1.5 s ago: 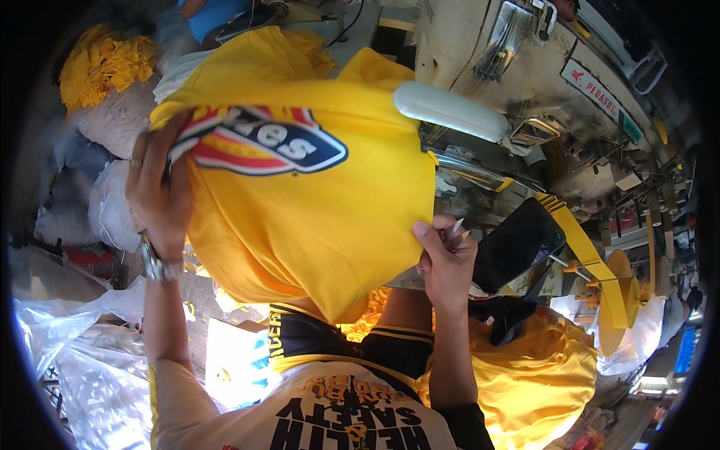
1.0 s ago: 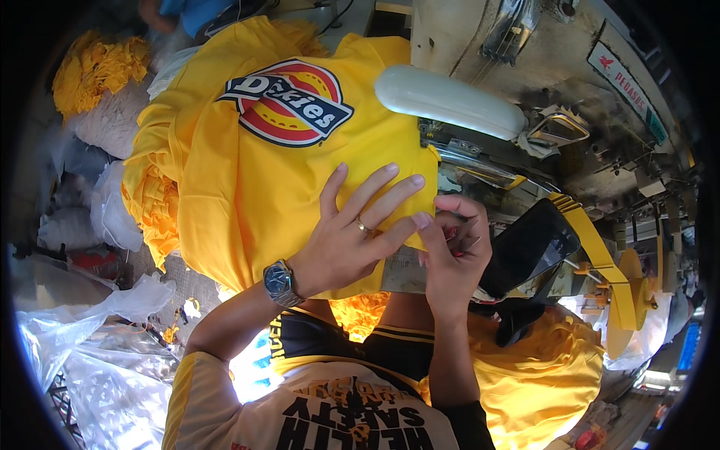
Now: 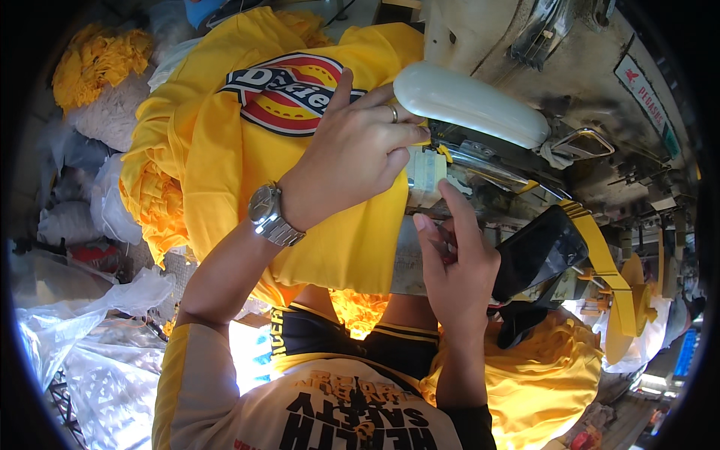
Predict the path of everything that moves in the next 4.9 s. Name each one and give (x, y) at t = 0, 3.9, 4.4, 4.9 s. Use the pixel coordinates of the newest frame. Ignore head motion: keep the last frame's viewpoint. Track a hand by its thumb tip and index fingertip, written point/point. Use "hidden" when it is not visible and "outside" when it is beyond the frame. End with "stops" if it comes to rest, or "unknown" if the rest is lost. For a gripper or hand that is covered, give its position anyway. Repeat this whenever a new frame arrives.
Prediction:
yellow Dickies shirt: (287, 157) (468, 427) stops
stack of yellow shirts: (152, 197) (152, 197) (186, 141) (209, 127)
small metal thread snips: (446, 240) hidden (355, 268) hidden
left hand: (396, 144)/(416, 140) (418, 306)/(429, 297) (137, 161)/(135, 156) (130, 170)/(141, 169)
right hand: (420, 228)/(444, 187) outside/(524, 413) (356, 259)/(342, 239) (282, 209)/(275, 183)

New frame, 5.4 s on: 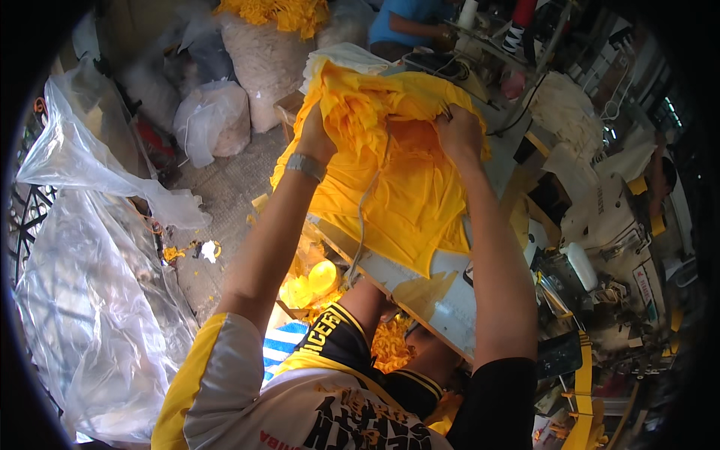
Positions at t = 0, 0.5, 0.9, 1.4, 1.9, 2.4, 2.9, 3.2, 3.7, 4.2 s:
stack of yellow shirts: (388, 129) (358, 147) (357, 167) stops
yellow Dickies shirt: hidden (362, 141) (361, 163) (360, 164) (351, 163) (355, 162) (339, 150) (355, 165) (354, 172) (343, 171)
small metal thread snips: hidden hidden (432, 320) (392, 286) (384, 243) (396, 260) (426, 299) (429, 312) (358, 239) (349, 253)
left hand: (334, 89)/(357, 83) (270, 145)/(263, 128) (269, 215)/(255, 198) (328, 244)/(334, 236) (343, 247)/(340, 246) (330, 217)/(332, 207) (166, 178)/(162, 164) (359, 249)/(360, 235) (355, 270)/(360, 266) (323, 259)/(319, 259)
right hand: (440, 115)/(445, 119) (479, 183)/(475, 167) (419, 325)/(419, 294) (386, 298)/(390, 274) (382, 248)/(386, 235) (384, 261)/(394, 249) (413, 302)/(424, 291) (417, 308)/(426, 296) (364, 244)/(368, 235) (347, 258)/(355, 252)

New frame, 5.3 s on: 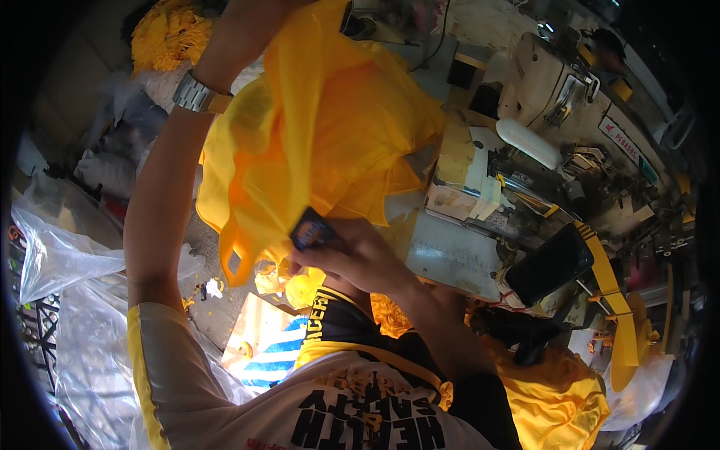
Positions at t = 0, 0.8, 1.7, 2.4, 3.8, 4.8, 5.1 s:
yellow Dickies shirt: (287, 146) (347, 180) (362, 219) (400, 186) (429, 198) (413, 192) (422, 193)
small metal thread snips: hidden hidden hidden (473, 305) (498, 259) (499, 251) (499, 260)
left hand: outside (446, 252)/(443, 223) (447, 157)/(455, 151) (469, 194)/(487, 184) (445, 120)/(443, 101) (475, 200)/(492, 190) (472, 193)/(489, 182)
right hand: (301, 258)/(297, 258) (467, 228)/(450, 244) (425, 262)/(432, 263) (454, 292)/(448, 300) (477, 245)/(470, 246) (479, 233)/(472, 238) (477, 240)/(472, 244)

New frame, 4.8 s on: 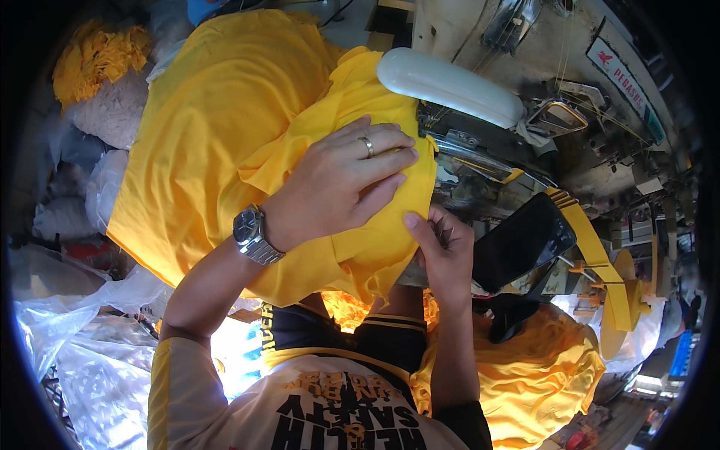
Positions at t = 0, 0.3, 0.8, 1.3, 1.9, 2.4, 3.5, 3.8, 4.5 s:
yellow Dickies shirt: (304, 186) (316, 184) (331, 185) (322, 172) (319, 185) (327, 189) (321, 183) (316, 181) (345, 180)
small metal thread snips: (440, 233) (441, 244) (439, 239) (428, 219) (411, 238) (456, 219) (459, 214) (435, 239) (437, 226)
left hand: (392, 177)/(413, 159) (386, 167)/(409, 148) (390, 122)/(397, 102) (310, 190)/(306, 168) (402, 183)/(402, 165) (392, 179)/(396, 163) (402, 168)/(415, 157) (398, 182)/(420, 171) (337, 271)/(342, 237)
right hand: (409, 214)/(402, 221) (407, 224)/(403, 229) (413, 217)/(411, 223) (403, 207)/(399, 212) (394, 213)/(407, 222) (419, 208)/(418, 212) (414, 202)/(426, 172) (398, 219)/(411, 208) (404, 212)/(406, 213)

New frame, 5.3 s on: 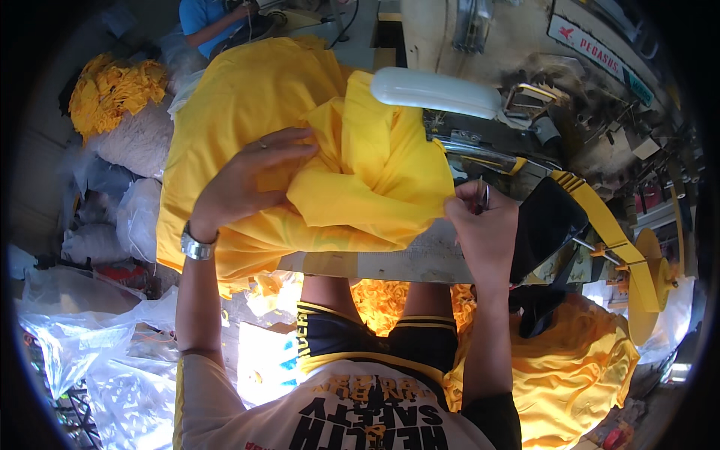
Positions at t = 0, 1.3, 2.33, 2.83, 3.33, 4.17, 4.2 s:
yellow Dickies shirt: (343, 180) (345, 206) (336, 191) (332, 182) (319, 166) (285, 168) (283, 175)
small metal thread snips: (483, 198) (452, 259) (470, 234) (457, 234) (455, 219) hidden hidden
left hand: (289, 187)/(313, 160) (315, 226)/(357, 213) (316, 214)/(293, 190) (299, 219)/(293, 202) (277, 205)/(280, 182) (357, 185)/(374, 154) (411, 203)/(422, 177)
right hand: (453, 202)/(453, 202) (422, 251)/(419, 256) (433, 220)/(427, 225) (431, 221)/(430, 225) (431, 218)/(426, 230) (429, 210)/(427, 204) (430, 211)/(427, 203)

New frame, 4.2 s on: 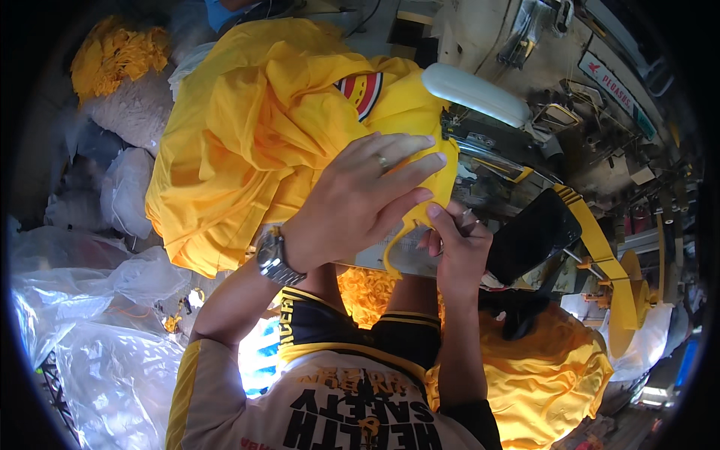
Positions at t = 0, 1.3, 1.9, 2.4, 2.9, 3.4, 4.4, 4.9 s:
yellow Dickies shirt: (292, 152) (299, 126) (279, 117) (255, 150) (295, 249) (281, 200) (204, 197) (318, 221)
small metal thread snips: hidden (456, 218) (443, 234) (453, 197) (367, 209) hidden hidden (445, 190)
left hand: (421, 194)/(435, 170) (410, 161)/(432, 160) (399, 119)/(418, 112) (358, 182)/(378, 158) (423, 433)/(459, 425) (159, 153)/(156, 149) outside (386, 140)/(396, 123)
right hand: (433, 206)/(430, 198) (441, 204)/(451, 159) (416, 229)/(437, 162) (442, 204)/(456, 186) (340, 220)/(342, 196) (419, 298)/(415, 270) (460, 425)/(461, 413) (406, 183)/(401, 175)

